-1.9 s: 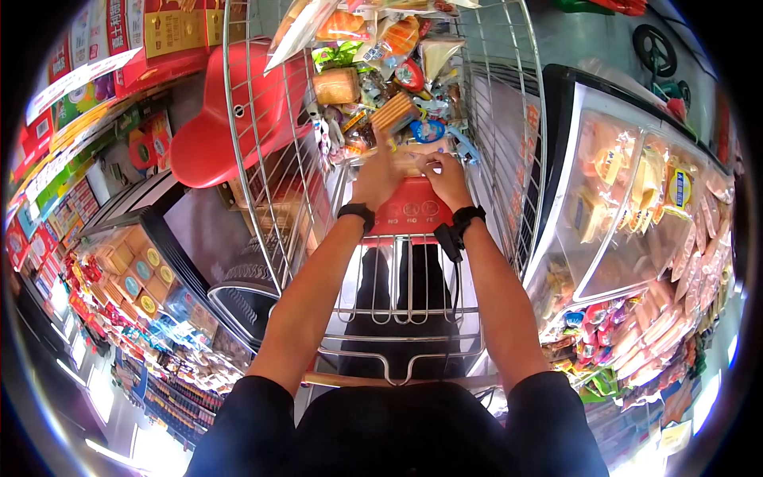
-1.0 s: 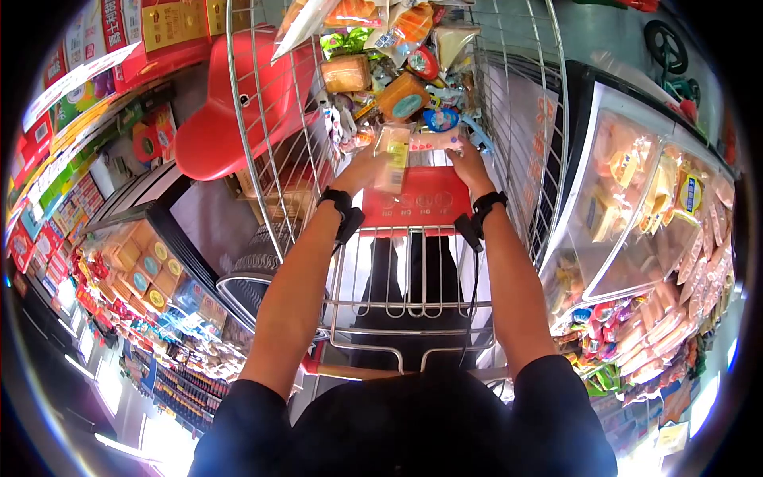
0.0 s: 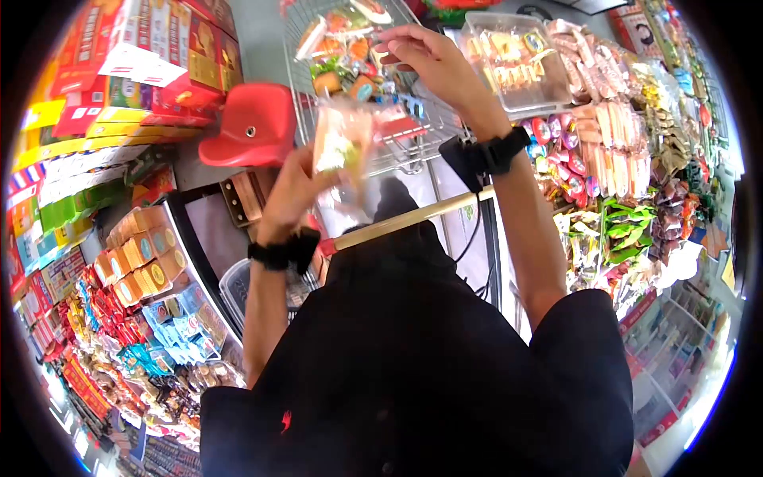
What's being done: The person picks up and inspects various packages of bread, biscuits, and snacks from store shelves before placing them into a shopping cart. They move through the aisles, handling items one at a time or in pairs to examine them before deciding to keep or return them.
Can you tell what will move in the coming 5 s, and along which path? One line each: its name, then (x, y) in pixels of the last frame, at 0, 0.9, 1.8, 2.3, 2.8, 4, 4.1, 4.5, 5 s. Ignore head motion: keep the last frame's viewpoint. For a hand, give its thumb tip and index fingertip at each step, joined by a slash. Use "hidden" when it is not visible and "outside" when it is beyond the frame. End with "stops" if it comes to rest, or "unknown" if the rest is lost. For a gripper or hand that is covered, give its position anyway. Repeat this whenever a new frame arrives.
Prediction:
clear-wrapped sandwich bread with yellow label: (343, 145) (188, 290) hidden hidden (330, 61) (360, 94) (362, 103) (355, 90) (287, 122)
clear-wrapped sandwich bread with strawberry print: (391, 113) (391, 113) (391, 113) (391, 113) (391, 113) (386, 118) (389, 120) (379, 77) (318, 100)
left hand: (349, 169)/(350, 145) (197, 312)/(177, 271) unknown
right hand: (390, 45)/(380, 39) (594, 235)/(579, 182) unknown

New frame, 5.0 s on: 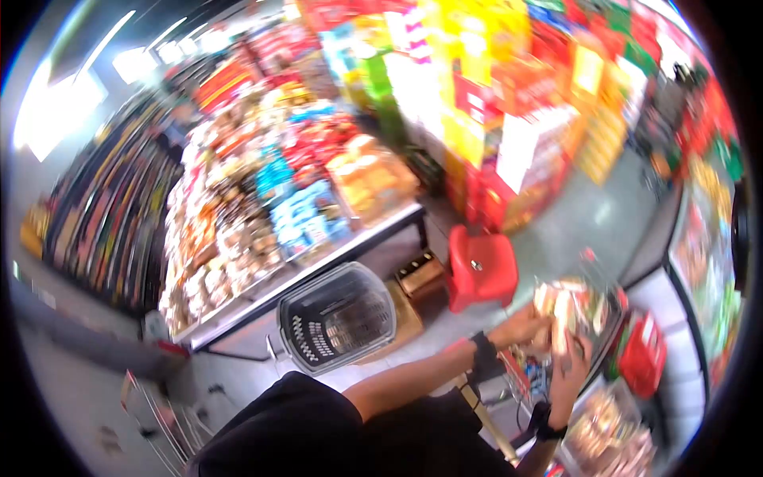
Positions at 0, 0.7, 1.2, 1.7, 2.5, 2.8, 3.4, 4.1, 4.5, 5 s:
clear-wrapped sandwich bread with yellow label: (545, 312) (339, 355) (290, 434) outside outside outside outside outside outside outside
clear-wrapped sandwich bread with strawberry print: (561, 324) (376, 381) (324, 447) outside outside outside outside outside outside outside
left hand: (555, 312)/(555, 317) (333, 369)/(348, 339) (289, 453)/(302, 423) outside outside outside outside outside outside outside
right hand: (557, 354)/(569, 330) (379, 421)/(405, 404) (317, 473)/(337, 463) outside outside outside outside outside outside outside

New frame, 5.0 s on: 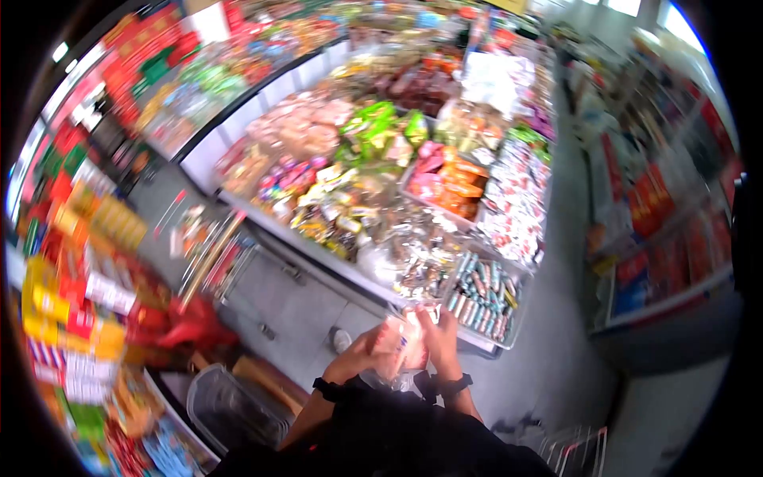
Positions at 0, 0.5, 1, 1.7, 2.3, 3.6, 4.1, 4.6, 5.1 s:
clear-wrapped sandwich bread with yellow label: (389, 346) (254, 426) (213, 458) outside hidden hidden hidden outside hidden
clear-wrapped sandwich bread with strawberry print: (414, 339) hidden hidden hidden outside hidden hidden outside outside
left hand: (392, 354)/(397, 325) (274, 441)/(255, 421) (225, 459)/(212, 458) outside unknown
right hand: (420, 304)/(418, 309) (259, 416)/(249, 400) (231, 436)/(226, 428) outside unknown

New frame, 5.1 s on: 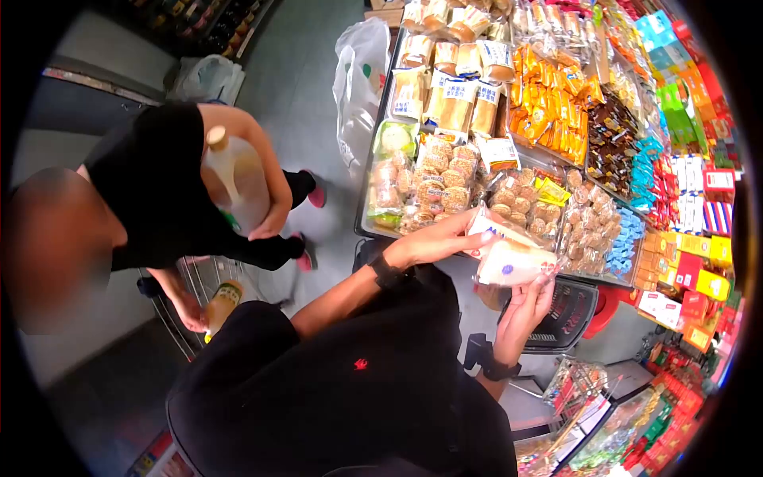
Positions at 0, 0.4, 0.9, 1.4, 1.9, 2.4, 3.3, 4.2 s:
clear-wrapped sandwich bread with yellow label: (495, 229) hidden hidden hidden (212, 114) outside outside hidden
clear-wrapped sandwich bread with strawberry print: (516, 262) (532, 220) (529, 223) (346, 171) (276, 122) outside outside hidden
left hand: (491, 239)/(499, 222) (526, 236)/(514, 195) (527, 239)/(511, 204) (305, 174)/(324, 149) (196, 113)/(202, 113) outside outside unknown
right hand: (542, 272)/(543, 256) (566, 229)/(563, 215) (552, 230)/(552, 204) (369, 181)/(388, 157) (275, 128)/(296, 124) outside outside unknown

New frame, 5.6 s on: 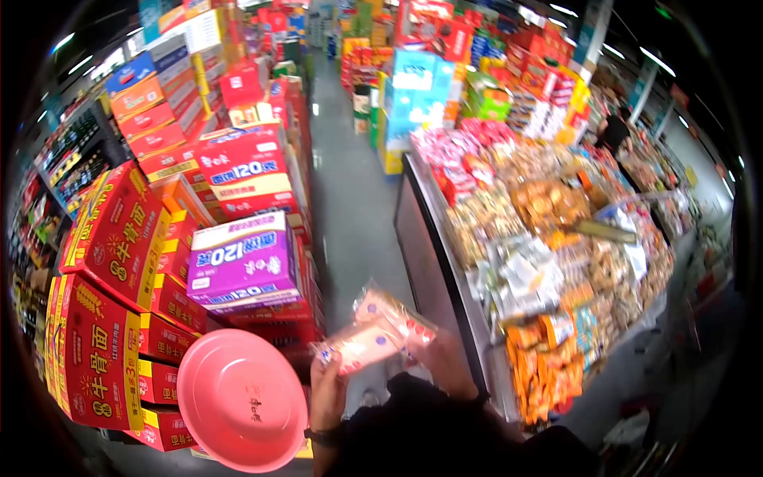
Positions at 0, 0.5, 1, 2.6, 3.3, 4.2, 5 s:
clear-wrapped sandwich bread with yellow label: (360, 346) (350, 234) (377, 162) (349, 79) (386, 83) (401, 87) (414, 93)
clear-wrapped sandwich bread with strawberry print: (396, 316) (329, 220) (351, 167) (334, 88) (406, 86) (396, 93) (406, 106)
left hand: (333, 350)/(340, 337) (332, 235)/(329, 227) (362, 158)/(363, 154) (339, 76)/(341, 79) (378, 77)/(378, 79) (397, 83)/(399, 88) (411, 87)/(414, 92)
right hand: (409, 344)/(407, 329) (368, 239)/(356, 231) (384, 186)/(373, 182) (352, 99)/(352, 94) (402, 86)/(407, 91) (395, 89)/(396, 96) (400, 105)/(406, 111)

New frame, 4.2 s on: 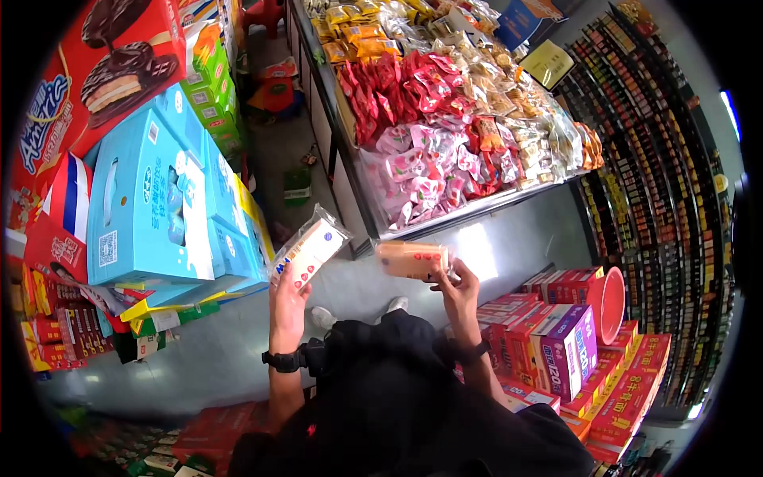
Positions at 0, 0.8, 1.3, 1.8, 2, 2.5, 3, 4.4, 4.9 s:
clear-wrapped sandwich bread with yellow label: (309, 250) (469, 206) (545, 176) (601, 172) (607, 170) (630, 170) (629, 150) (596, 72) (559, 40)
clear-wrapped sandwich bread with strawberry print: (412, 260) (514, 228) (569, 212) (611, 207) (619, 201) (637, 184) (637, 157) (600, 75) (562, 43)
left hand: (287, 264)/(292, 256) (462, 213)/(452, 205) (541, 171)/(534, 171) (600, 169)/(596, 169) (605, 169)/(603, 169) (631, 169)/(627, 167) (630, 151)/(626, 151) (603, 81)/(595, 75) (565, 44)/(558, 41)
right hand: (436, 263)/(438, 257) (536, 238)/(528, 229) (583, 225)/(577, 220) (619, 216)/(616, 216) (625, 212)/(621, 211) (638, 191)/(635, 189) (638, 163)/(635, 161) (602, 80)/(599, 77) (573, 46)/(567, 42)

